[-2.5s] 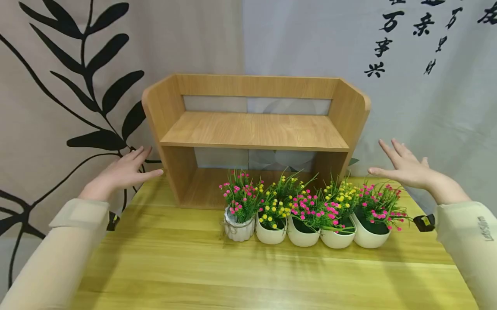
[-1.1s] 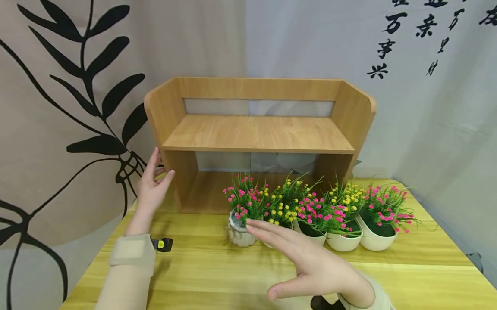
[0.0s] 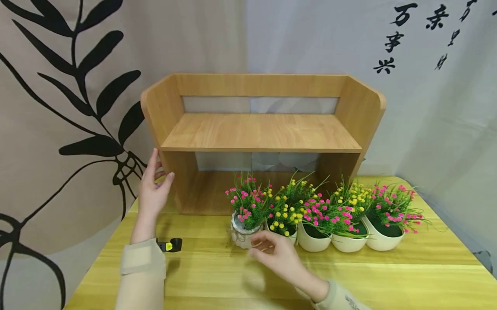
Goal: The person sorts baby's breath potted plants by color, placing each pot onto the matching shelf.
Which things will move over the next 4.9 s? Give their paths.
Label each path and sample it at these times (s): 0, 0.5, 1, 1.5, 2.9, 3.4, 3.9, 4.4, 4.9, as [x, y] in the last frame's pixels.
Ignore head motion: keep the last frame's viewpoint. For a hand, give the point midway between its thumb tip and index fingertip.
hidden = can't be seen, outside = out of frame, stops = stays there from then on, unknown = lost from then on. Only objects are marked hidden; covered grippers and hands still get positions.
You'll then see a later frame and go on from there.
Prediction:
pink flowers in white ribbed pot with twine: [248, 219] [248, 219] [248, 219] [242, 215] [236, 219] [235, 219] [233, 223] [231, 221] [234, 215]
right hand: [245, 246] [252, 236] [247, 229] [239, 221] [228, 224] [226, 226] [226, 230] [223, 232] [227, 227]

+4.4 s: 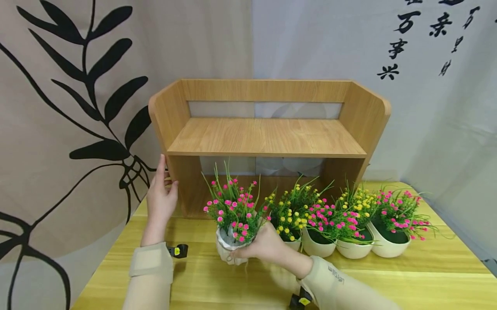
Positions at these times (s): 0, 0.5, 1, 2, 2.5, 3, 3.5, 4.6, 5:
pink flowers in white ribbed pot with twine: [235, 225] [238, 219] [246, 197] [254, 125] [247, 110] [234, 99] [216, 90] [204, 103] [203, 106]
right hand: [227, 235] [232, 231] [242, 211] [251, 135] [241, 118] [228, 110] [210, 102] [197, 110] [195, 114]

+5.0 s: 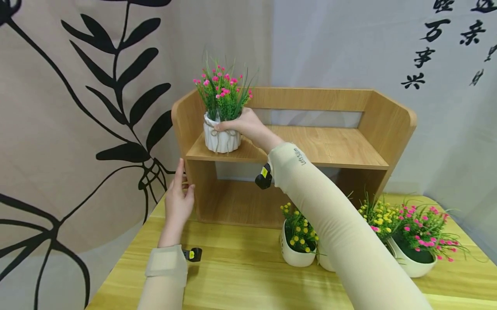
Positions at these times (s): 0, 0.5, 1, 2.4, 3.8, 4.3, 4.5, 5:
right hand: [215, 120] [214, 121] [215, 121] [261, 242] [313, 266] [300, 249] [291, 241] [282, 235]

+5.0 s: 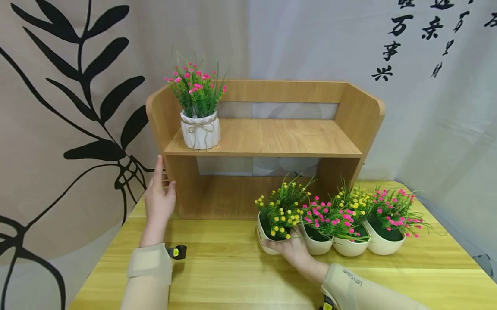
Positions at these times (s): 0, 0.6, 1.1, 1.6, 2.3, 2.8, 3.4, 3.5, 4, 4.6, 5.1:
yellow flowers in cream Life pot: [277, 223] [276, 223] [274, 227] [262, 234] [242, 239] [232, 229] [225, 223] [223, 221] [219, 209] [217, 203] [218, 198]
right hand: [265, 227] [264, 228] [266, 234] [256, 245] [243, 252] [232, 239] [225, 233] [224, 231] [221, 226] [217, 215] [218, 213]

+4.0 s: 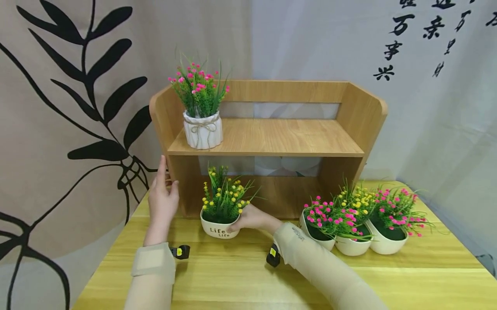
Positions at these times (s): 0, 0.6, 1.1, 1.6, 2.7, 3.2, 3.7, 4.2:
yellow flowers in cream Life pot: [222, 208] [220, 203] [220, 198] [221, 194] [221, 187] stops
right hand: [224, 226] [219, 215] [220, 213] [220, 201] [226, 189] [226, 189] [226, 188] [231, 197]

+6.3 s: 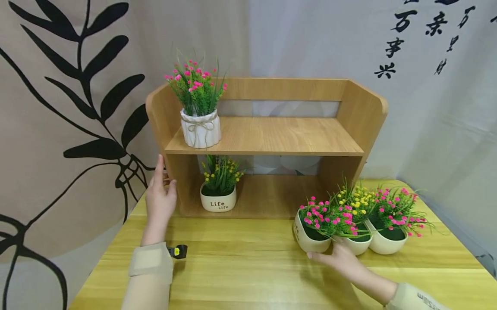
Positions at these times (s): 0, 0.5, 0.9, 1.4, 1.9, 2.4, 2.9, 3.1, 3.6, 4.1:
pink flowers in cream Life pot: [315, 227] [313, 227] [311, 227] [308, 228] [305, 229] [305, 229] [302, 217] [301, 209] [305, 194] [311, 163]
right hand: [311, 237] [304, 230] [300, 227] [298, 233] [296, 232] [297, 233] [296, 223] [299, 218] [305, 203] [304, 170]

